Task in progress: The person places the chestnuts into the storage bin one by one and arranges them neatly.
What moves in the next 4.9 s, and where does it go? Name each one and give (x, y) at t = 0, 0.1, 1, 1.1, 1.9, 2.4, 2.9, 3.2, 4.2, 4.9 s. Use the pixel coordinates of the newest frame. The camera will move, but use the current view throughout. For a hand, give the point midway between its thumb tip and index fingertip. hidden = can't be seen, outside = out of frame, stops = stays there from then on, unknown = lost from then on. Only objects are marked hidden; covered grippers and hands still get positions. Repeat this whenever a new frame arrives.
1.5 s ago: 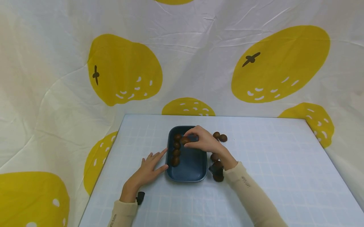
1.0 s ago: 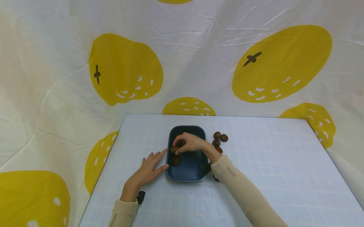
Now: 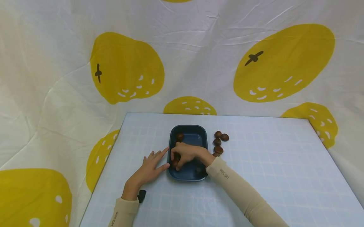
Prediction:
brown chestnut: (225, 137) (225, 137) (225, 137) (225, 137) (225, 137) (225, 137) (225, 137) (225, 137) (227, 136) (217, 133)
right hand: (174, 167) (174, 167) (176, 160) (177, 154) (216, 126) (227, 130) (225, 138) (225, 139) (228, 138) (217, 134)

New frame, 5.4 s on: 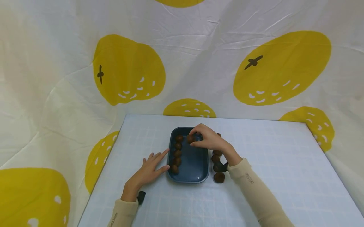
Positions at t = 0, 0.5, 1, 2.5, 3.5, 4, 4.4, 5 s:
brown chestnut: (191, 139) (177, 161) (175, 172) (180, 177) stops
right hand: (190, 141) (177, 162) (174, 174) (176, 163) (215, 144) (225, 158) (223, 173) (221, 181)

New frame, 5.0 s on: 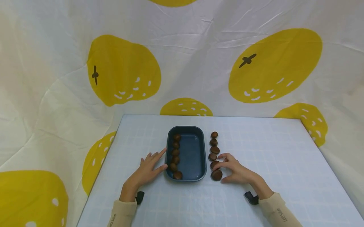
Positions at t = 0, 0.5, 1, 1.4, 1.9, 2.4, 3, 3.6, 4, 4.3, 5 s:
brown chestnut: (217, 175) (217, 175) (216, 171) (215, 163) (209, 145) (196, 135) (182, 130) (182, 132) (183, 135) stops
right hand: (219, 179) (218, 179) (217, 174) (215, 164) (208, 148) (195, 138) (180, 131) (180, 134) (181, 137) (182, 138) (183, 130)

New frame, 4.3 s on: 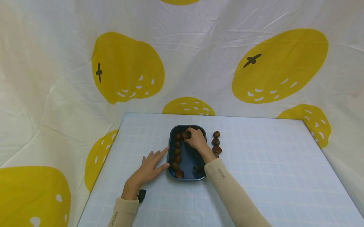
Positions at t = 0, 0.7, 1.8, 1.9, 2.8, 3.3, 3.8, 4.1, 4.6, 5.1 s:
brown chestnut: (217, 165) (217, 165) (217, 165) (217, 165) (217, 165) (219, 167) (220, 165) (218, 161) (214, 147) (200, 132)
right hand: (185, 137) (186, 129) (215, 147) (217, 149) (219, 167) (219, 169) (219, 168) (218, 164) (214, 150) (200, 135)

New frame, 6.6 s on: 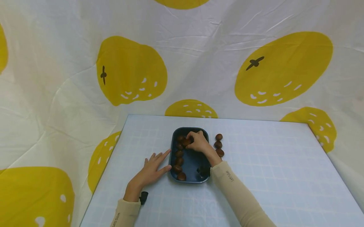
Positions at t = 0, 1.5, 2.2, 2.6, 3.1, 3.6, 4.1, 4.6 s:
right hand: (186, 145) (193, 131) (214, 145) (219, 156) (219, 162) stops

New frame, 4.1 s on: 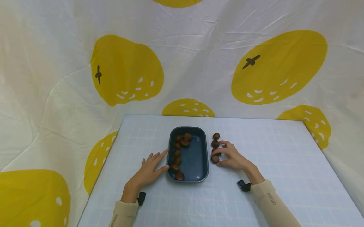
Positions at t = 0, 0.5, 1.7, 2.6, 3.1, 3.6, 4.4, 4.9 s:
brown chestnut: (215, 160) (215, 159) (204, 138) (183, 144) (182, 149) stops
right hand: (216, 162) (216, 162) (203, 140) (181, 147) (181, 151) (181, 151) (194, 136) (215, 140)

